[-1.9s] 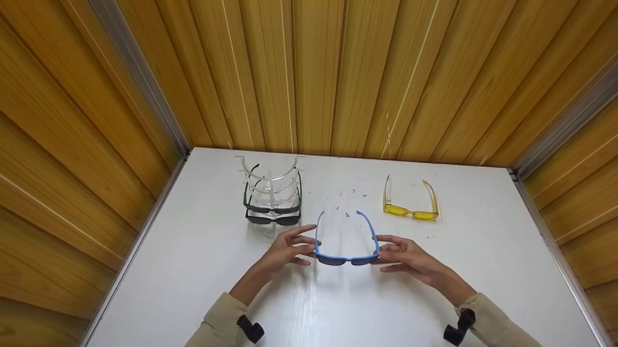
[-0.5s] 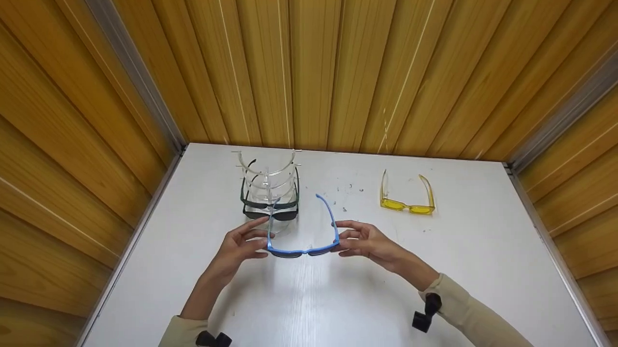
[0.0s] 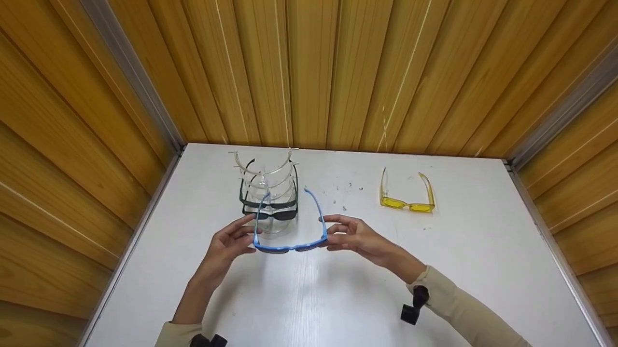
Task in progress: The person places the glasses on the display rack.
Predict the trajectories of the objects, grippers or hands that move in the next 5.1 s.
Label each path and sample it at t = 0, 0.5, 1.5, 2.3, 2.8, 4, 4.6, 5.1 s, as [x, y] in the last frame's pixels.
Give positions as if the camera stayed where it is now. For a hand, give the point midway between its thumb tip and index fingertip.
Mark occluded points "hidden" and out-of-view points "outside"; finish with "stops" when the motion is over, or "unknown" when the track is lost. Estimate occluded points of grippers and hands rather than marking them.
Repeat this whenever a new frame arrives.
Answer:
blue-framed sunglasses: [291, 247] [285, 244] [269, 214] [270, 198] [268, 194] stops
left hand: [260, 230] [254, 227] [240, 202] [243, 185] [242, 181] [234, 186] [244, 216] [276, 227]
right hand: [329, 233] [324, 230] [308, 204] [310, 188] [308, 187] [312, 192] [349, 209] [382, 215]

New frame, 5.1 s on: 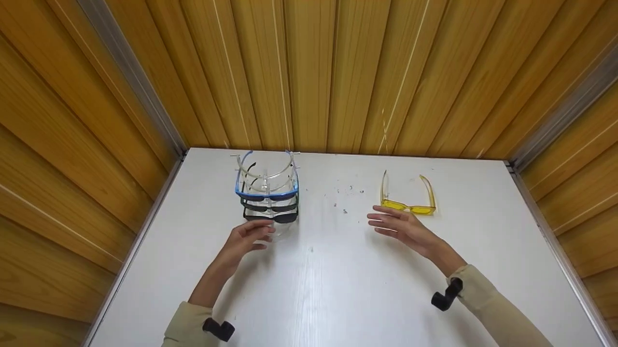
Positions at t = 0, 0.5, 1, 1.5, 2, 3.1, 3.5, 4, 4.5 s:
yellow glasses: [408, 208] [408, 208] [408, 208] [408, 208] [408, 208] [406, 220] [400, 228] [382, 242] [361, 245]
left hand: [277, 230] [315, 229] [357, 211] [376, 194] [386, 193] [384, 205] [375, 213] [355, 227] [335, 230]
right hand: [382, 217] [419, 221] [450, 215] [455, 203] [445, 202] [439, 214] [434, 220] [417, 229] [400, 230]

